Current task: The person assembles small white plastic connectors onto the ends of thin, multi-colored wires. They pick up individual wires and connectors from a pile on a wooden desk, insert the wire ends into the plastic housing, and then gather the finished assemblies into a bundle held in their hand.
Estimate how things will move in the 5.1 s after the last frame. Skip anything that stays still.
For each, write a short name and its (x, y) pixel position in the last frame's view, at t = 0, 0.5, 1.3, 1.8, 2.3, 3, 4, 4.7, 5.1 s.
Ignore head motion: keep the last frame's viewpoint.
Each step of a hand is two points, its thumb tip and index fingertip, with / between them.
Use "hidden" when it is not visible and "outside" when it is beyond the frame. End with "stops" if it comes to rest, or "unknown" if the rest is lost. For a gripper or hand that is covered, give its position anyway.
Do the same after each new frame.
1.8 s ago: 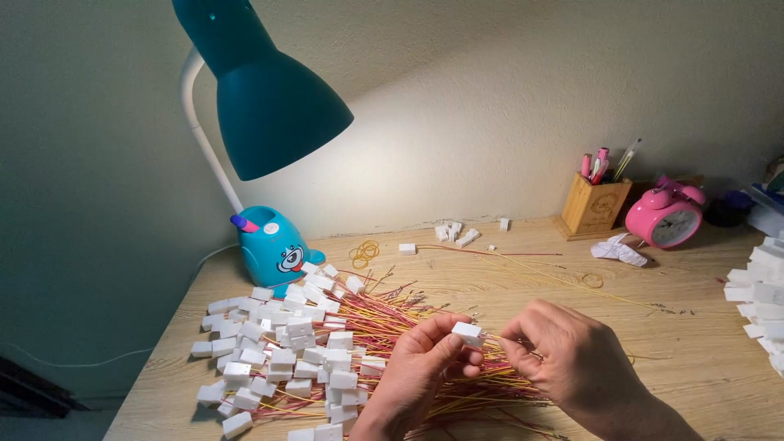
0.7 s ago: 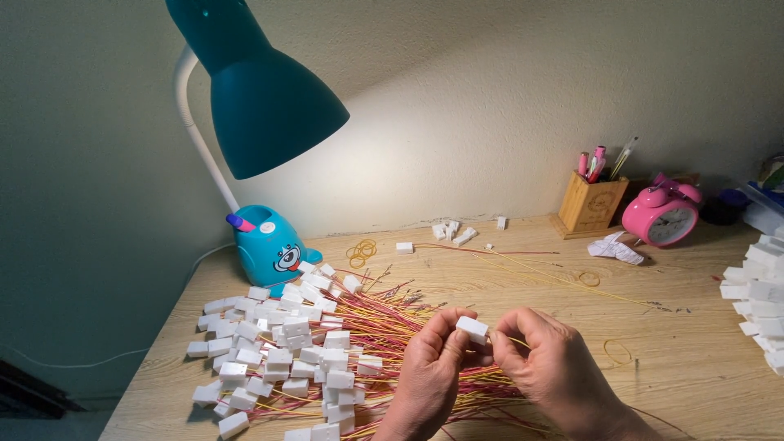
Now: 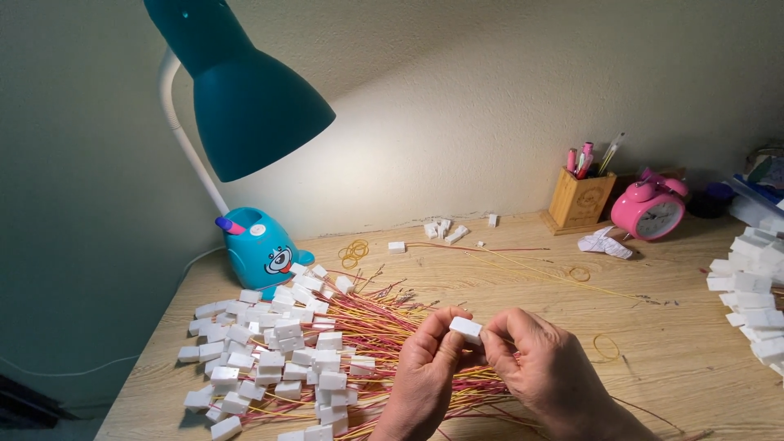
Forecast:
white connector with wires: (466, 328) (383, 307) (330, 365) hidden hidden hidden hidden hidden hidden
white connector with wires: hidden hidden outside outside (507, 412) (460, 305) (447, 331) stops
thin yellow wire: (564, 279) (564, 279) (564, 279) (564, 279) hidden hidden (524, 261) (524, 311) (532, 309)
left hand: (464, 329)/(469, 322) (376, 311)/(384, 299) (322, 382)/(321, 356) (359, 390)/(352, 355) outside/(498, 396) (456, 306)/(456, 293) (447, 334)/(443, 318) stops
right hand: (489, 337)/(494, 343) (528, 323)/(530, 341) (522, 433)/(513, 420) outside (530, 411)/(532, 414) (499, 302)/(496, 303) (489, 268)/(496, 267) (504, 320)/(505, 323) (510, 315)/(518, 321)

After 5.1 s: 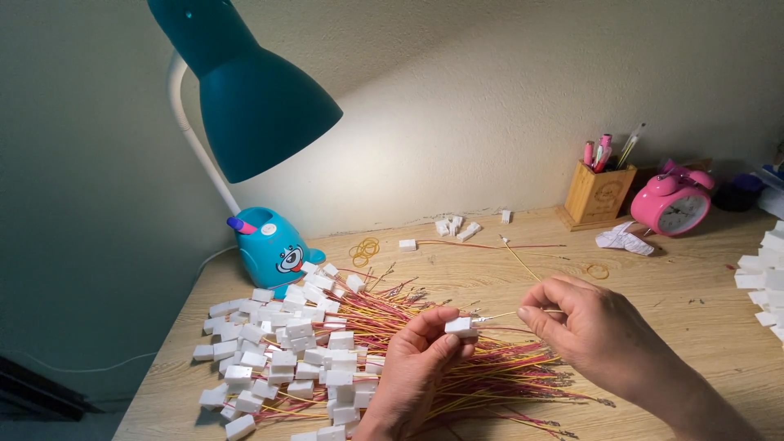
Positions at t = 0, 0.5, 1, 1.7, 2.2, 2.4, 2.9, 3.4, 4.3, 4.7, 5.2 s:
white connector with wires: (461, 327) (461, 326) (463, 326) (468, 332) (472, 334) (473, 335) (473, 335) (471, 336) (470, 340) (471, 343) (421, 308)
thin yellow wire: (548, 310) (548, 311) (547, 315) (553, 325) (555, 328) (587, 325) (559, 341) (527, 347) (521, 353) (509, 342) (494, 328)
left hand: (459, 337)/(458, 315) (459, 337)/(456, 315) (461, 337)/(459, 315) (468, 343)/(466, 321) (470, 346)/(468, 323) (470, 346)/(468, 322) (470, 342)/(471, 322) (469, 340)/(472, 320) (470, 343)/(475, 325) (471, 346)/(477, 327) (417, 321)/(422, 290)
right hand: (525, 316)/(534, 322) (523, 316)/(532, 323) (521, 321)/(529, 328) (511, 331)/(514, 333) (519, 336)/(521, 337) (520, 335)/(523, 339) (498, 337)/(503, 337) (500, 339)/(506, 344) (489, 346)/(495, 345) (484, 354)/(493, 354) (521, 336)/(508, 350)

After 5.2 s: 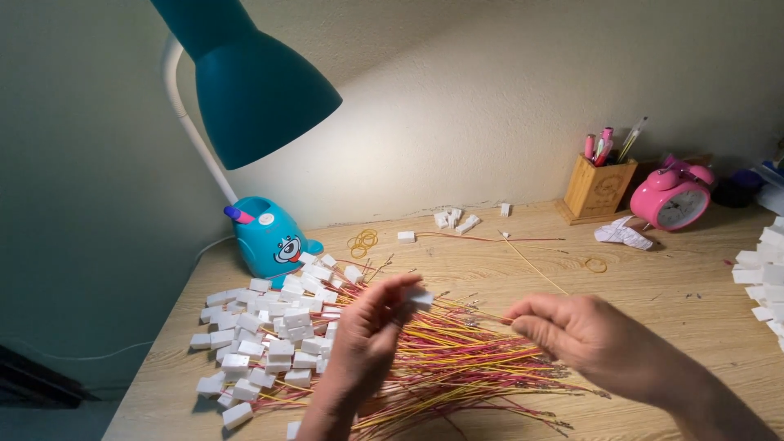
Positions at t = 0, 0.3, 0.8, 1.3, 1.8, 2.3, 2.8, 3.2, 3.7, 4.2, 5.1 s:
white connector with wires: (418, 298) (350, 343) hidden hidden hidden hidden hidden hidden hidden hidden hidden
white connector with wires: hidden hidden outside outside (478, 277) (462, 284) (469, 291) (476, 298) (470, 309) (462, 305) (459, 297)
thin yellow wire: (490, 317) (459, 342) hidden hidden hidden hidden hidden hidden hidden hidden hidden
thin yellow wire: (551, 281) (551, 281) (551, 281) (551, 281) (551, 281) (551, 281) (551, 281) (551, 281) (551, 281) (552, 271) (530, 282)
left hand: (414, 311)/(419, 280) (347, 354)/(358, 332) (351, 380)/(361, 354) (433, 386)/(444, 367) (469, 288)/(466, 266) (456, 286)/(447, 281) (445, 280)/(465, 273) (474, 301)/(473, 283) (470, 313)/(470, 291) (462, 309)/(463, 290) (457, 303)/(458, 284)
right hand: (516, 327)/(504, 340) (508, 345)/(529, 362) outside outside (510, 293)/(523, 308) (496, 298)/(510, 303) (498, 292)/(505, 299) (506, 303)/(511, 306) (541, 261)/(545, 264) (525, 249)/(530, 261) (513, 283)/(523, 296)

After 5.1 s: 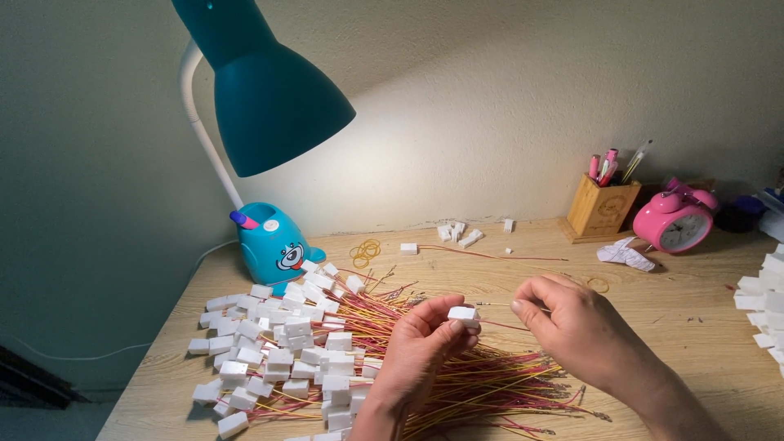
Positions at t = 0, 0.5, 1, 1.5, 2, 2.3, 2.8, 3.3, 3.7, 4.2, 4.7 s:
white connector with wires: (463, 316) (464, 317) (472, 322) (475, 324) (475, 324) (479, 328) (477, 327) (476, 326) (470, 321) (472, 322) (419, 308)
thin yellow wire: (539, 307) (546, 318) (540, 322) (536, 328) (530, 330) (531, 333) (527, 336) (526, 333) (525, 330) (524, 326) (523, 323)
left hand: (461, 322)/(462, 302) (462, 323)/(462, 301) (470, 327)/(471, 306) (474, 330)/(473, 308) (476, 327)/(477, 314) (481, 333)/(481, 316) (478, 332)/(480, 317) (479, 330)/(479, 319) (472, 326)/(473, 311) (473, 327)/(474, 313) (418, 317)/(423, 299)
right hand: (518, 304)/(527, 317) (524, 318)/(534, 327) (514, 323)/(524, 328) (503, 327)/(510, 330) (501, 330)/(506, 335) (502, 332)/(509, 343) (498, 330)/(504, 339) (493, 327)/(503, 338) (492, 327)/(498, 339) (493, 324)/(501, 337) (534, 320)/(540, 336)

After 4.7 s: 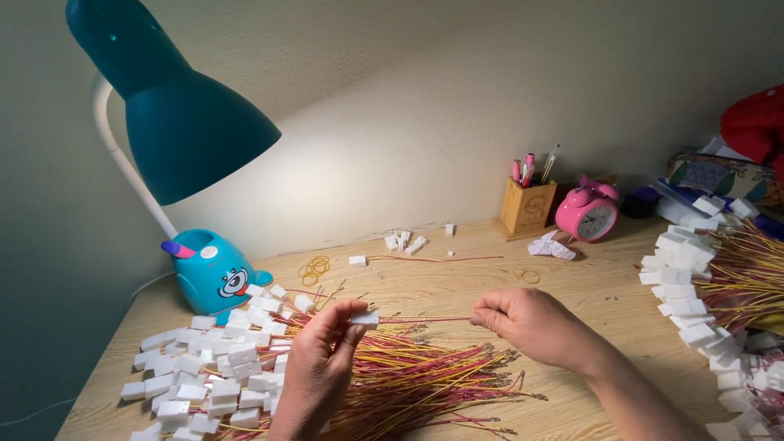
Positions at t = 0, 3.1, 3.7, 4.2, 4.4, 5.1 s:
white connector with wires: (364, 318) (293, 362) hidden hidden hidden hidden
pile of red and yellow wires with white connectors: (288, 374) (288, 374) (299, 387) (310, 378) (290, 385) (290, 375)
left hand: (363, 328)/(367, 309) (300, 384)/(298, 368) (402, 437)/(365, 365) (348, 439)/(317, 381) (117, 390)/(97, 368) (142, 334)/(162, 323)

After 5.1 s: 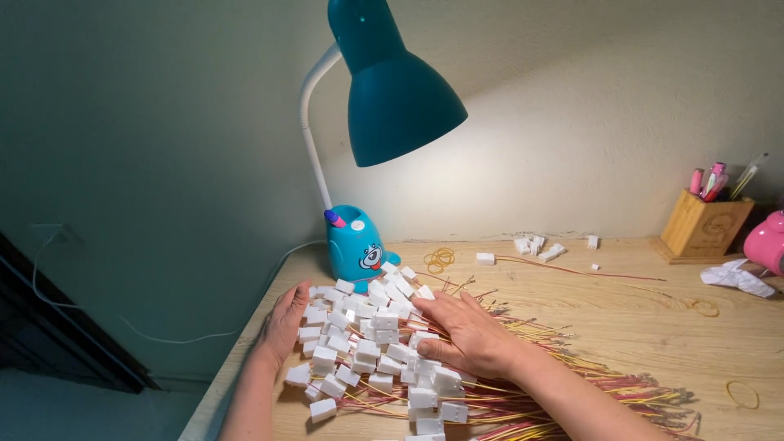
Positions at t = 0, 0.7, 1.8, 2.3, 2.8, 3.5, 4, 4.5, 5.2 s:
pile of red and yellow wires with white connectors: (416, 352) (490, 404) outside outside (551, 379) (566, 377) stops
small bundle of wired white connectors: hidden hidden outside outside outside outside outside (607, 342) (576, 359)
left hand: (303, 285)/(310, 282) (386, 340)/(391, 321) (381, 316)/(372, 297) (528, 402)/(521, 370) (485, 353)/(443, 320) (495, 307)/(494, 289) (486, 309)/(489, 291) (501, 298)/(510, 286) (536, 318)/(563, 300)
right hand: (417, 344)/(414, 303) (559, 440)/(519, 377) outside/(613, 437) outside outside/(557, 433) outside outside (613, 367)/(574, 342) (586, 366)/(588, 372)

